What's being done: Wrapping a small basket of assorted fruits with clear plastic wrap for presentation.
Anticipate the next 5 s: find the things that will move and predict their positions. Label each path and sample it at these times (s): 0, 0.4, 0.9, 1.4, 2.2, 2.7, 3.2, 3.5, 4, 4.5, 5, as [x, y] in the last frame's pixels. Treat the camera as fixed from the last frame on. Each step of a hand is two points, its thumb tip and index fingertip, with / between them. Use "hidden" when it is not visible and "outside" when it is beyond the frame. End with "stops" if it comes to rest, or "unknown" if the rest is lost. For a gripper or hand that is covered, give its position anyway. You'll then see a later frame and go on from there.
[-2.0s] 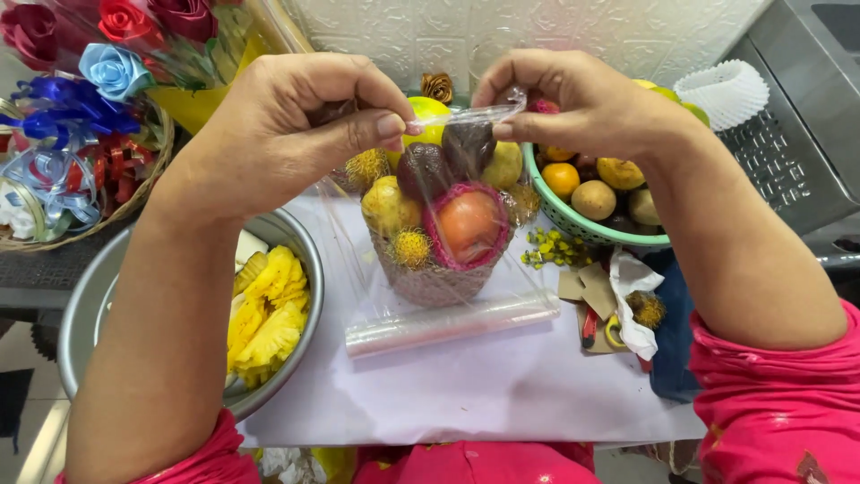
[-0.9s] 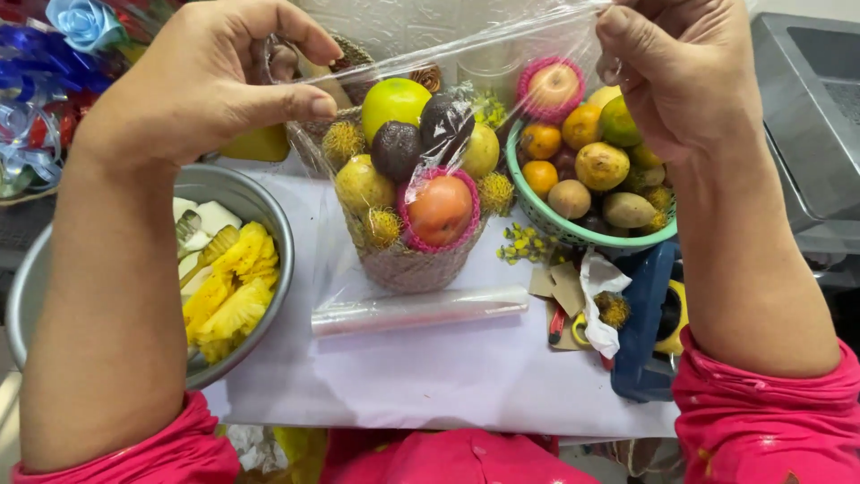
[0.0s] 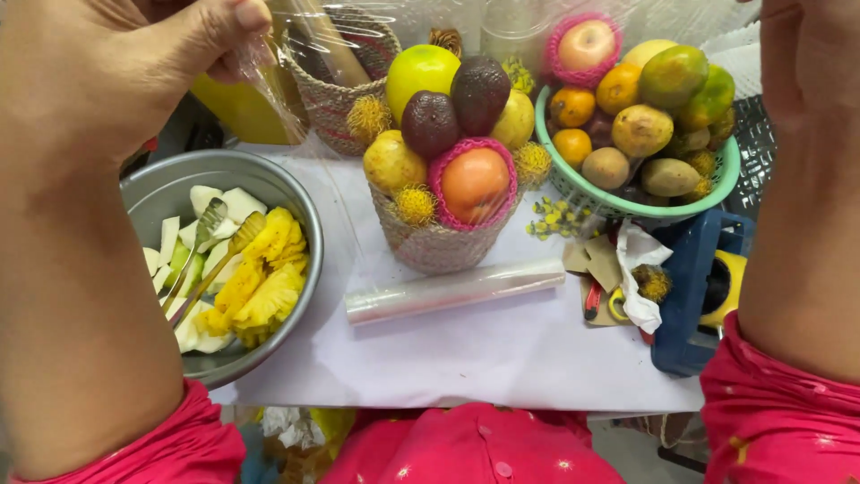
clear plastic wrap sheet: [464, 121] [463, 104] [458, 101] [477, 95] [451, 71] [433, 78] [415, 86] [429, 139] [442, 159] stops
roll of plastic wrap: [454, 292] [462, 285] [457, 288] [450, 287] [449, 283] [441, 282] [432, 280] [446, 289] stops
left hand: [256, 5]/[253, 41] outside outside outside outside unknown

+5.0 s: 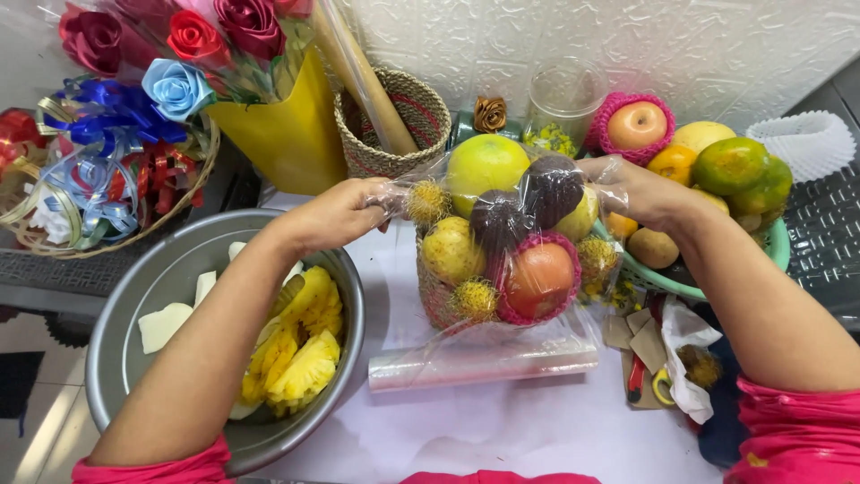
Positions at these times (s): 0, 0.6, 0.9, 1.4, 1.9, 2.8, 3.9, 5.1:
clear plastic wrap sheet: [497, 242] [502, 235] [500, 226] [499, 222] [495, 218] [495, 231] stops
left hand: [384, 214]/[396, 224] [402, 229]/[411, 228] [409, 255]/[412, 246] [419, 258]/[421, 228] [379, 266]/[415, 232] [422, 281]/[447, 223] [387, 232]/[409, 210] [389, 239]/[404, 221]
right hand: [567, 196]/[542, 191] [561, 199]/[550, 186] [565, 209]/[556, 214] [569, 223]/[556, 215] [590, 217]/[573, 210] [601, 241]/[581, 223] [642, 192]/[616, 191] [629, 206]/[628, 206]

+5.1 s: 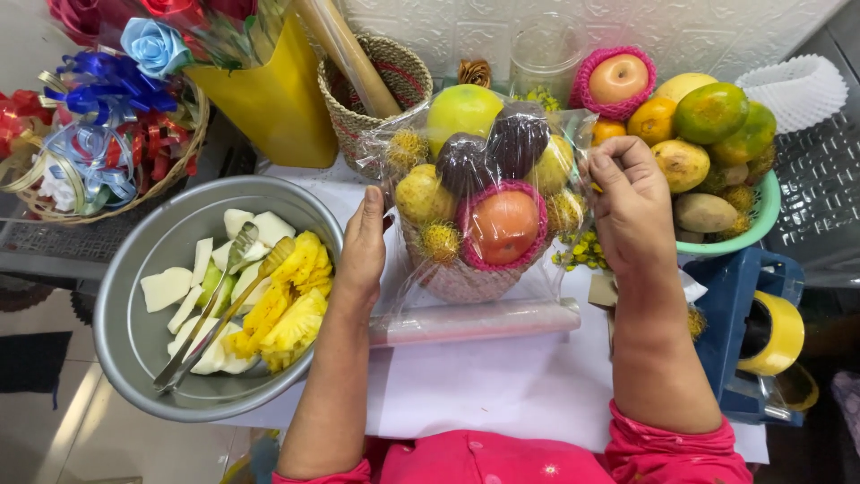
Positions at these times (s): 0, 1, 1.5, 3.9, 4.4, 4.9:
clear plastic wrap sheet: [480, 198] [481, 195] [478, 195] [497, 190] stops
right hand: [597, 153]/[596, 153] [620, 154]/[628, 137] [602, 128]/[609, 124] unknown

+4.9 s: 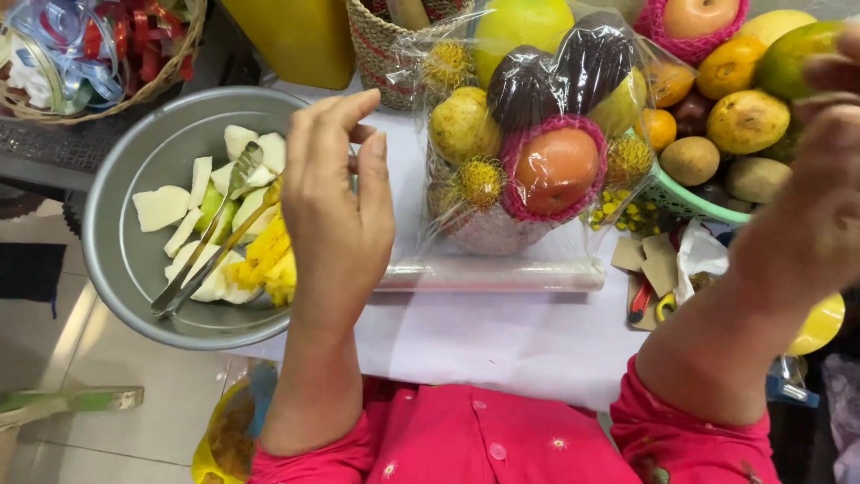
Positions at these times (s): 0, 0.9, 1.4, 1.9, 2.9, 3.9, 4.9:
clear plastic wrap sheet: [524, 132] [528, 138] [523, 132] [525, 130] [505, 134] [501, 151] [501, 151]
left hand: [371, 134]/[376, 100] [403, 94]/[406, 102] [373, 109]/[363, 93] [404, 153]/[371, 91] outside/[490, 28] outside [477, 32]/[487, 30]
right hand: [845, 112]/[804, 82] [728, 107]/[632, 56] [697, 86]/[605, 64] [668, 64]/[582, 56] [625, 113]/[594, 108] [570, 38]/[564, 30] [571, 85]/[561, 60]

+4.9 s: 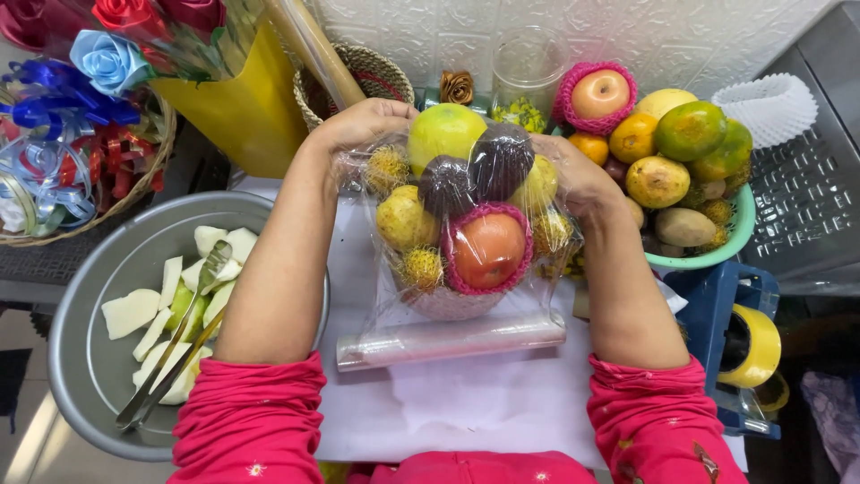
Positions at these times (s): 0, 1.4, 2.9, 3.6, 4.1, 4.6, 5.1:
left hand: [421, 128]/[430, 125] [419, 140]/[430, 126] [401, 104]/[439, 125] [391, 99]/[443, 124] [397, 96]/[431, 127] [406, 100]/[443, 127] [413, 104]/[440, 133]
right hand: [504, 167]/[495, 146] [512, 168]/[508, 129] [528, 203]/[519, 185] [510, 180]/[503, 155] [520, 197]/[512, 176] [715, 321]/[705, 305] [757, 381]/[772, 395]

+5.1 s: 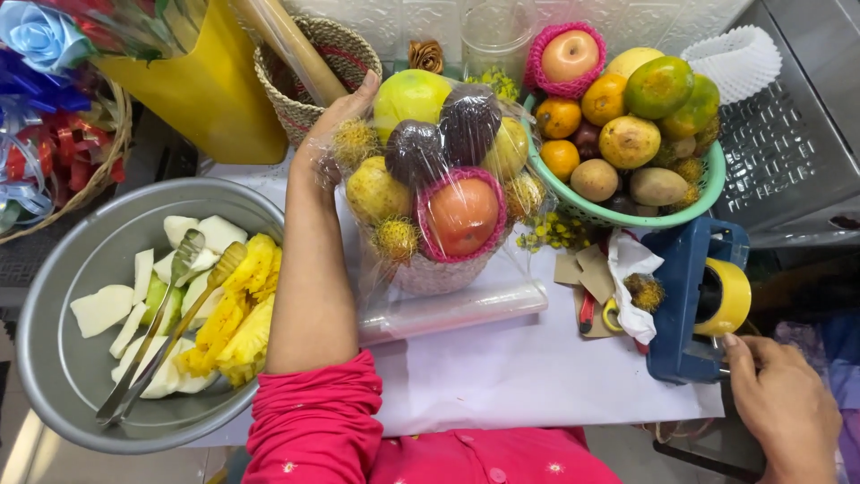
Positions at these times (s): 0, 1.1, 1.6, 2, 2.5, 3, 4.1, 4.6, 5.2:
strip of clear tape: [720, 348] [731, 357] [727, 355] [728, 358] [727, 357] [727, 357] [637, 75] [445, 51] [426, 66]
right hand: [730, 332]/[744, 345] [747, 373]/[739, 385] [733, 374]/[718, 385] [729, 375]/[719, 396] [731, 380]/[730, 397] [723, 376]/[729, 389] [648, 104]/[643, 30] [451, 51]/[436, 46] [436, 71]/[416, 65]

